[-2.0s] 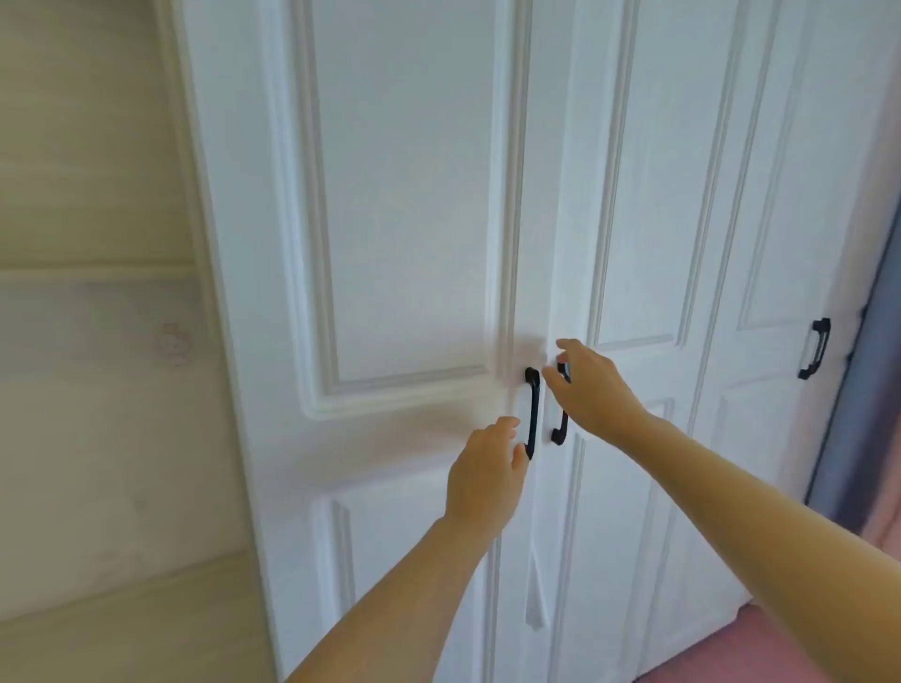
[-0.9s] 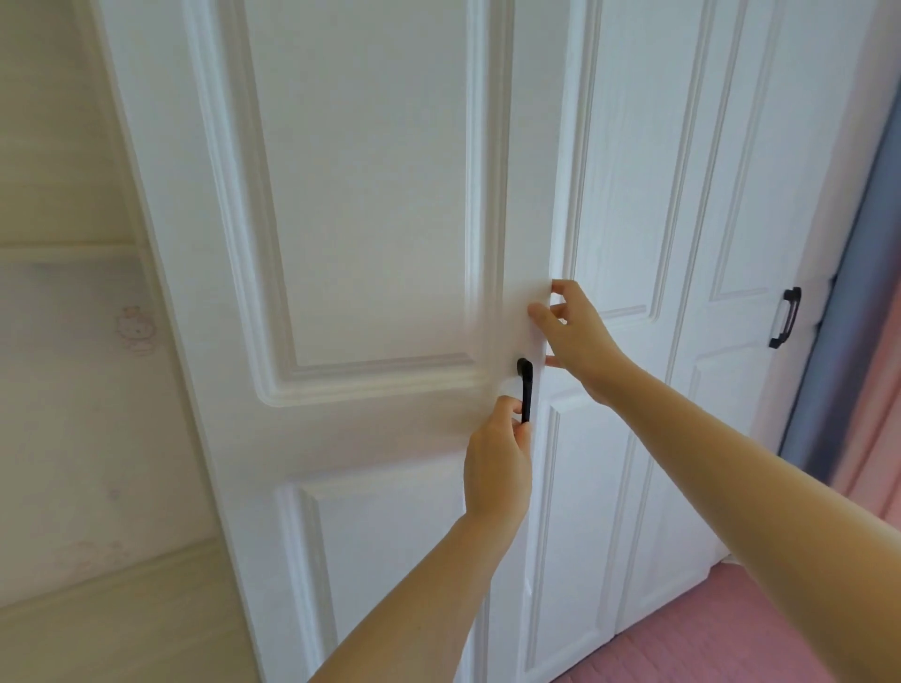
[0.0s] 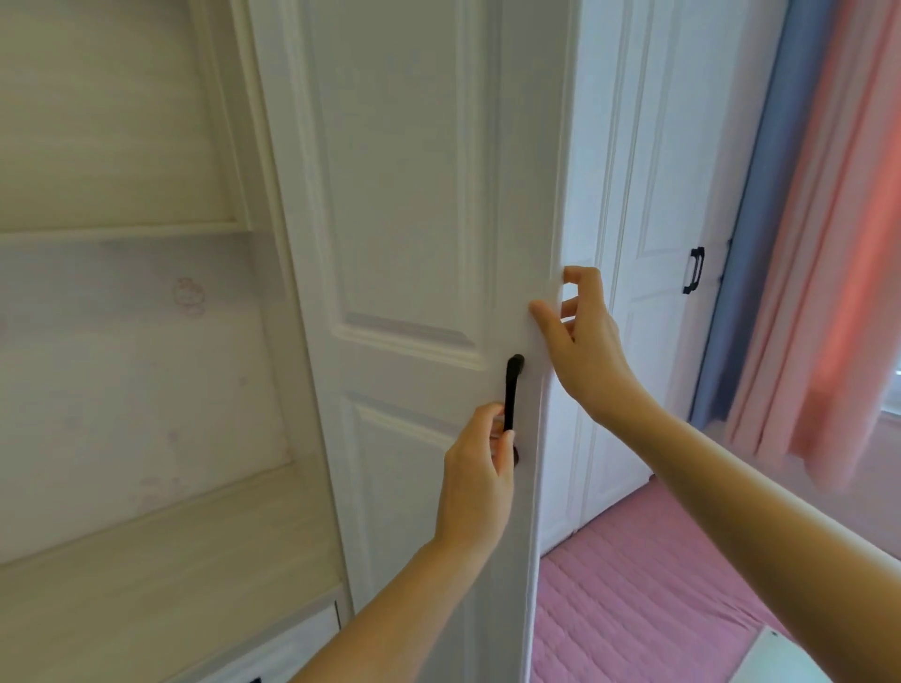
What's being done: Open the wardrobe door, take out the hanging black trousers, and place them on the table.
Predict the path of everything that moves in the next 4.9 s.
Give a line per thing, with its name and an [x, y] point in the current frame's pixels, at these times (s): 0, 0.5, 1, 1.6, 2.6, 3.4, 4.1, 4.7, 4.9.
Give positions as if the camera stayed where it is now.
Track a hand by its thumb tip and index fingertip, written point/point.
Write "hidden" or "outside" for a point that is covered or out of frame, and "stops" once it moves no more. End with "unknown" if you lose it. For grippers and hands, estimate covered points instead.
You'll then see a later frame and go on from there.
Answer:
white wardrobe door: [422, 331] [373, 359] [332, 377] [313, 406] [122, 308] stops
black trousers on blue hanger: hidden hidden [405, 498] [405, 498] [405, 498] [401, 467] [377, 461] [378, 441] [376, 427]
black top on pink hanger: hidden hidden hidden [434, 392] [434, 392] [434, 392] [418, 391] [413, 377] [419, 363]
left hand: [510, 428]/[514, 409] [450, 516]/[397, 463] [344, 552]/[297, 488] [346, 548]/[284, 500] [436, 391]/[417, 364] [415, 345]/[399, 336] [389, 329]/[379, 319] [378, 302]/[387, 297] [377, 278]/[382, 274]
right hand: [538, 298]/[555, 273] [416, 358]/[416, 304] [306, 400]/[310, 311] [365, 420]/[357, 365] [476, 364]/[478, 364] [420, 341]/[417, 329] [405, 335]/[408, 317] [394, 316]/[389, 310] [400, 302]/[391, 294]

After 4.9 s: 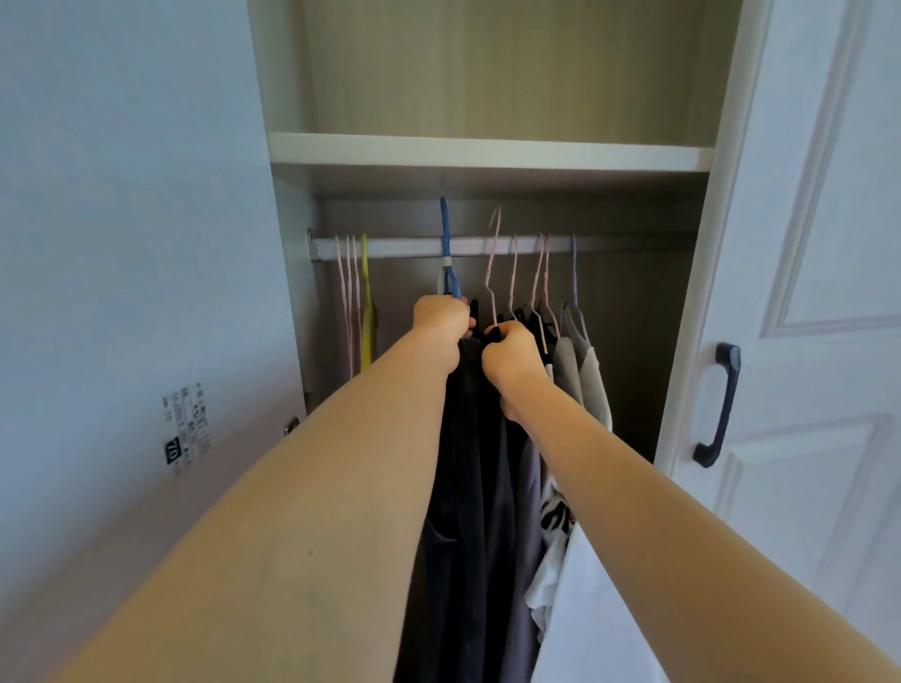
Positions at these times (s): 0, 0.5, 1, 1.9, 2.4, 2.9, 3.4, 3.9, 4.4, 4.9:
black trousers on blue hanger: [443, 521] [459, 576] outside outside hidden hidden hidden hidden hidden hidden
black top on pink hanger: [497, 486] [543, 579] outside hidden hidden hidden hidden hidden hidden hidden
left hand: [460, 311]/[471, 305] [479, 363]/[485, 350] [539, 456]/[530, 429] unknown
right hand: [490, 356]/[478, 339] [526, 406]/[511, 376] [657, 595]/[602, 523] unknown

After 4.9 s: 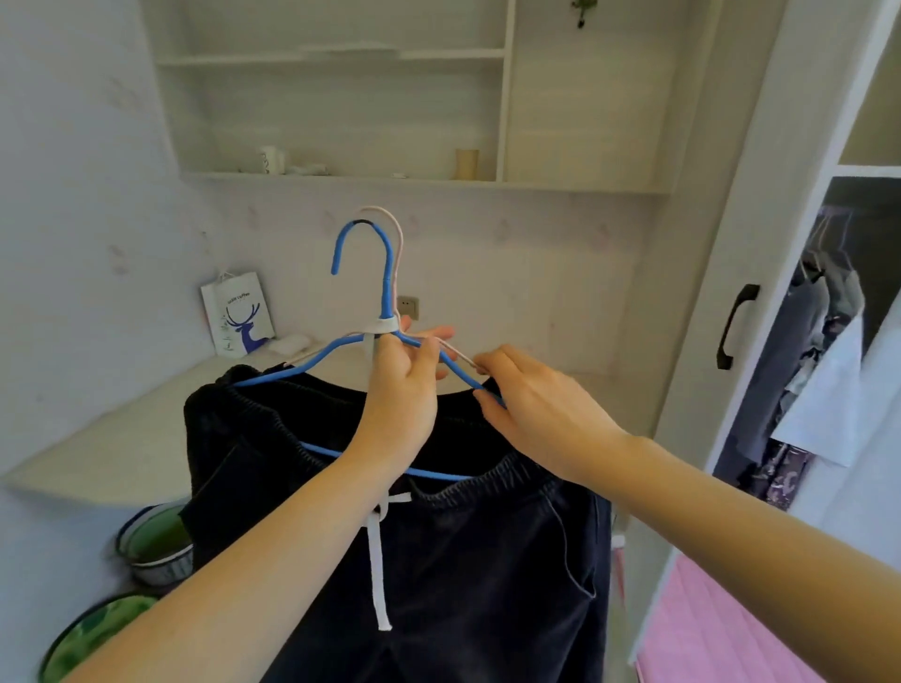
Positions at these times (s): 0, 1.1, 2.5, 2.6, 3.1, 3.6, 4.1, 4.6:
black trousers on blue hanger: [443, 577] [353, 411] [218, 379] [214, 376] [220, 347] [229, 353] [234, 386] [235, 403]
black top on pink hanger: [450, 415] [328, 324] [228, 303] [224, 298] [218, 275] [223, 292] [217, 335] [220, 353]
left hand: [430, 335]/[432, 320] [250, 319]/[249, 307] [157, 303]/[155, 307] [153, 296]/[150, 301] [155, 272]/[154, 276] [172, 290]/[171, 292] [181, 341]/[179, 345] [170, 370]/[175, 373]
right hand: [474, 386]/[472, 359] [358, 298]/[359, 307] [283, 296]/[278, 299] [278, 289]/[275, 293] [266, 262]/[265, 265] [260, 280]/[261, 284] [258, 325]/[261, 329] [261, 345]/[263, 349]

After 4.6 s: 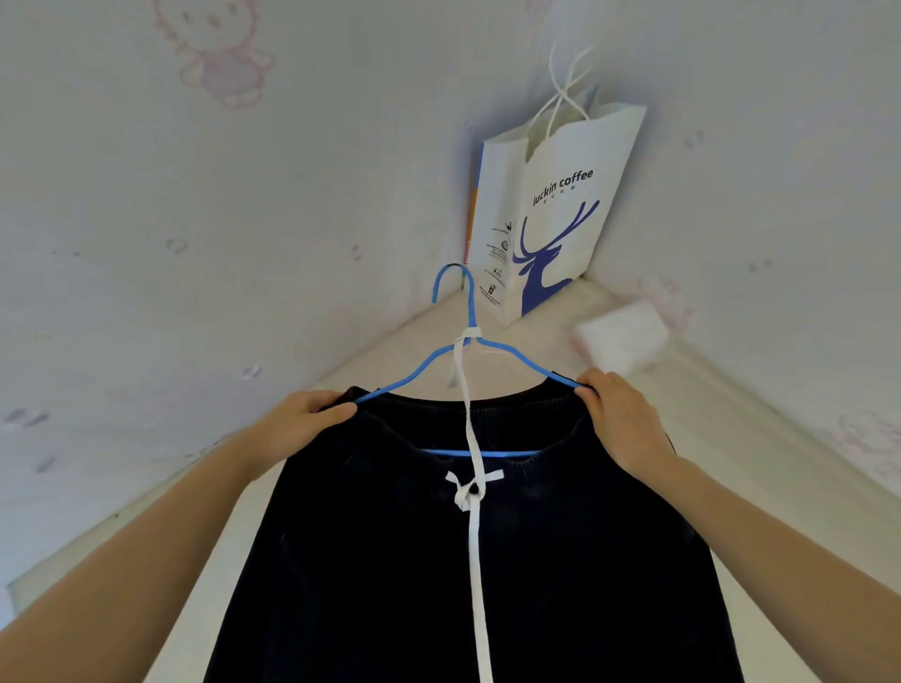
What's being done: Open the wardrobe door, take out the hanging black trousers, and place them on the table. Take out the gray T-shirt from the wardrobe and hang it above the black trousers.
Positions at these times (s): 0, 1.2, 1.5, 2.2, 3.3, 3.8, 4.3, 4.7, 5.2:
black trousers on blue hanger: [472, 563] [464, 523] [459, 523] [456, 578] [432, 658] [432, 658] [432, 658] [432, 658] hidden
black top on pink hanger: [479, 403] [482, 366] [485, 363] [499, 372] hidden hidden hidden hidden hidden
left hand: [353, 411]/[366, 410] [423, 399]/[400, 357] [426, 393]/[403, 353] [437, 518]/[424, 477] outside outside unknown
right hand: [580, 385]/[579, 392] [563, 349]/[563, 360] [562, 358]/[571, 364] [553, 495]/[567, 449] outside outside unknown

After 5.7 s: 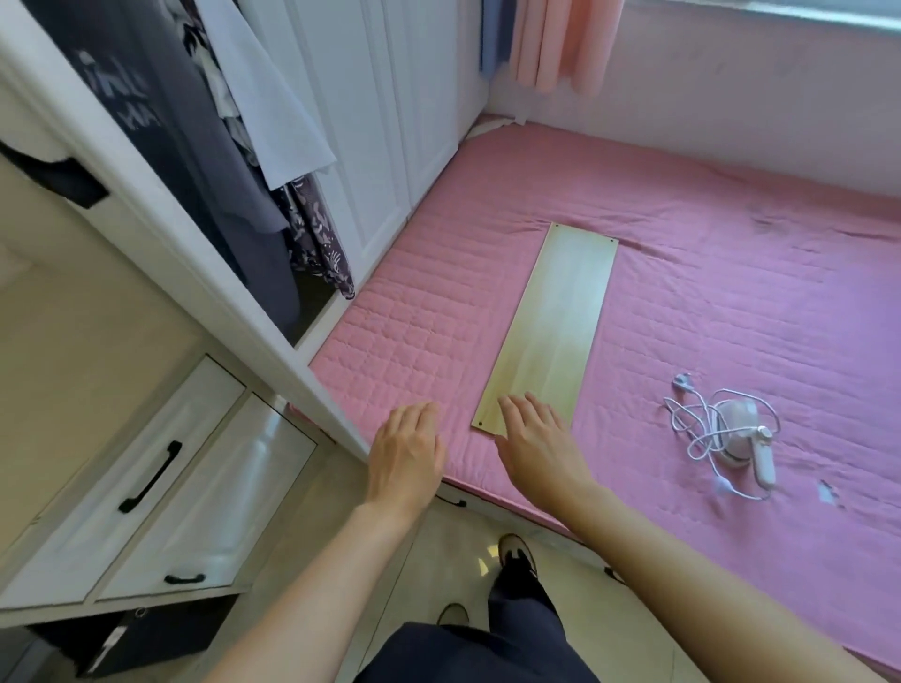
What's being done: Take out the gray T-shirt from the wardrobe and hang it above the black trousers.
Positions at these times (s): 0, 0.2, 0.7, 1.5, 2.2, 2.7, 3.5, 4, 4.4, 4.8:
gray printed T-shirt on hanger: [183, 155] [183, 155] [183, 155] [183, 155] [183, 155] [169, 146] [147, 171] [143, 150] [167, 156] [237, 182]
white T-shirt with black stripes on hanger: [218, 92] [218, 92] [218, 92] [218, 92] [218, 92] [182, 70] [180, 85] [166, 71] [184, 70] [268, 96]
left hand: [436, 439]/[432, 407] [433, 390]/[424, 365] [380, 293]/[363, 279] [205, 46]/[178, 29] outside outside outside outside outside outside
right hand: [501, 439]/[508, 403] [494, 381]/[495, 346] [455, 274]/[448, 246] [283, 43]/[272, 20] outside outside outside outside outside outside

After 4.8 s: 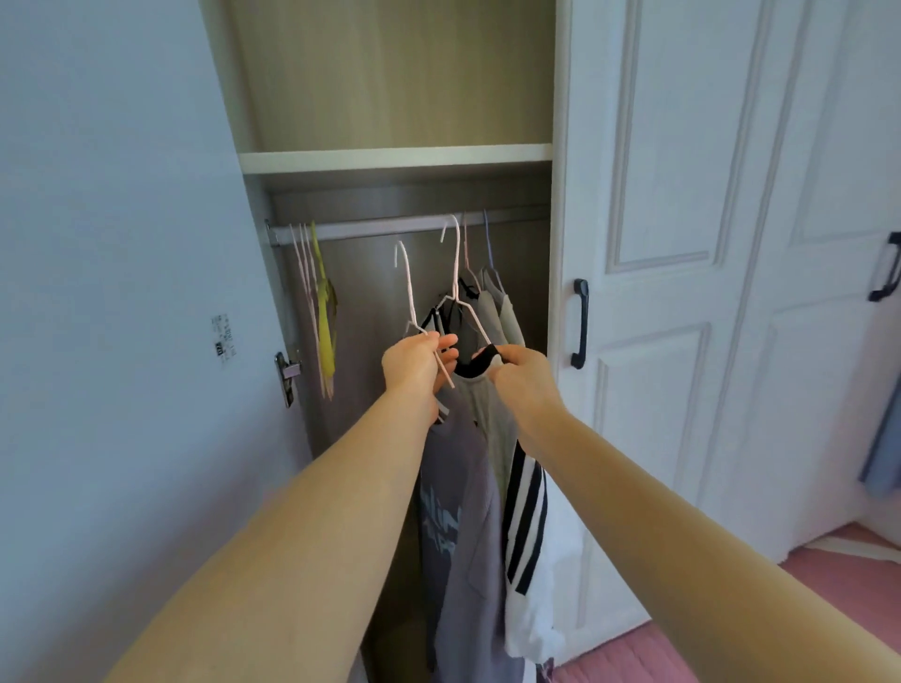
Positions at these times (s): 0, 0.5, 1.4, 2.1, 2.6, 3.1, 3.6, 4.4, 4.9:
gray printed T-shirt on hanger: [462, 535] outside hidden hidden hidden hidden hidden hidden hidden
white T-shirt with black stripes on hanger: [518, 507] outside hidden hidden hidden hidden hidden hidden hidden
left hand: [435, 340]/[448, 339] [486, 443]/[485, 426] unknown
right hand: [497, 370]/[470, 362] [622, 494]/[575, 473] unknown

